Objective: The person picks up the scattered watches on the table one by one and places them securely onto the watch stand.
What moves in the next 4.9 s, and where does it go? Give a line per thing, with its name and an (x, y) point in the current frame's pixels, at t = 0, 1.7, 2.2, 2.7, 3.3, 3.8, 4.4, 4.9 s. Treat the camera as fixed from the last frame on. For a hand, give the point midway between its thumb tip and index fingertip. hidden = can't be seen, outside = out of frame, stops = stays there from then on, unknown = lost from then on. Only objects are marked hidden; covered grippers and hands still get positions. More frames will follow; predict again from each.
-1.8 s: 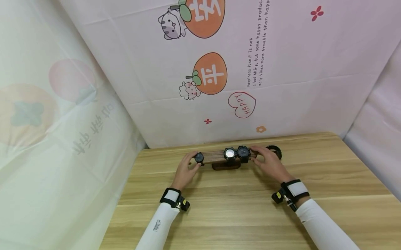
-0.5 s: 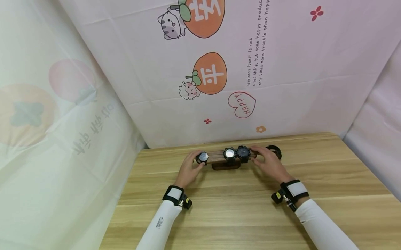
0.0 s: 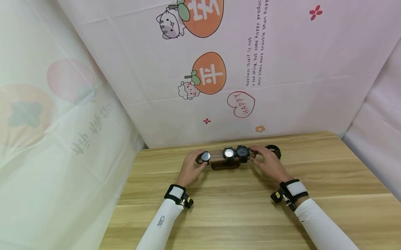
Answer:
slim black watch with glossy round face: (205, 157) (212, 156) (213, 156) (215, 156) stops
left hand: (209, 157) (216, 156) (217, 156) (220, 155) (221, 155) (222, 155) (220, 156) (215, 160)

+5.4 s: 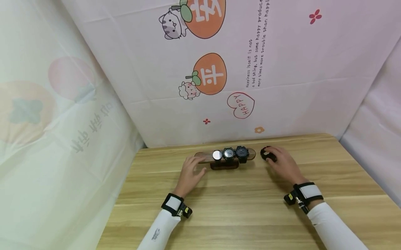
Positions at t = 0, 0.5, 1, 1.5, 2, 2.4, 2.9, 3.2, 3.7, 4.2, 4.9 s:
chunky black sports watch: (268, 154) (269, 154) (270, 156) (269, 158) (270, 159) (269, 160) (267, 162) (265, 163) (263, 166) (260, 167) (255, 170)
left hand: (210, 163) (207, 171) (207, 173) (208, 174) (209, 174) (210, 174) (213, 175) (216, 175) (221, 174) (228, 176) (237, 177)
right hand: (270, 154) (276, 155) (277, 156) (278, 157) (277, 158) (276, 159) (274, 160) (273, 161) (271, 162) (267, 164) (262, 166)

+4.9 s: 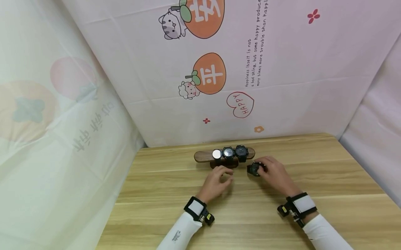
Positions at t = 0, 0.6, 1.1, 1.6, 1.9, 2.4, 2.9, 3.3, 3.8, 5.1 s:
chunky black sports watch: (254, 169) (249, 172) (245, 174) (243, 176) (242, 176) (242, 177) (240, 176) stops
left hand: (237, 176) (242, 174) (245, 174) (246, 175) (245, 175) (245, 175) stops
right hand: (261, 165) (255, 167) (251, 170) (249, 171) (248, 171) (249, 172) (249, 174) (248, 175) (247, 175) (244, 176)

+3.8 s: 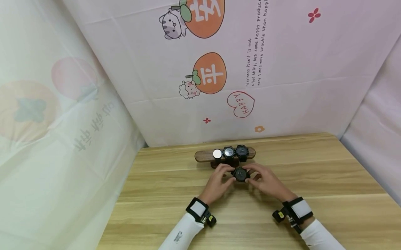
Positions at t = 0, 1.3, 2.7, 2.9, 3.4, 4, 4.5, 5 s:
chunky black sports watch: (241, 174) (238, 175) (237, 176) (237, 177) (236, 176) (235, 176) (231, 176) (225, 175)
left hand: (239, 174) (242, 175) (241, 176) (240, 176) (240, 176) (239, 176) (234, 175) (228, 175)
right hand: (248, 175) (245, 175) (244, 172) (250, 165) (258, 155) stops

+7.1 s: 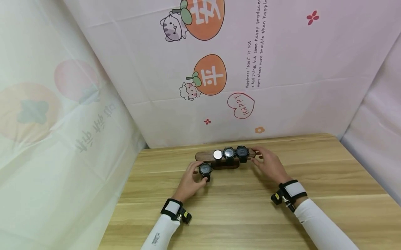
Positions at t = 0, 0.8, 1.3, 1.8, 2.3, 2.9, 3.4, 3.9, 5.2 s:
chunky black sports watch: (206, 170) (200, 169) (198, 169) (195, 167) (194, 164) (194, 161) (196, 159) (198, 158) (202, 157)
left hand: (209, 170) (204, 169) (202, 168) (199, 166) (198, 164) (198, 160) (199, 158) (201, 157) (206, 157)

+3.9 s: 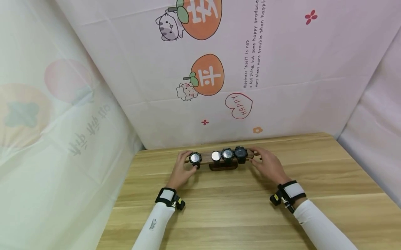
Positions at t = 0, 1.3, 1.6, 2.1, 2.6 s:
chunky black sports watch: (195, 159) (200, 159) (202, 158) (205, 157) (205, 157)
left hand: (198, 158) (204, 158) (206, 158) stops

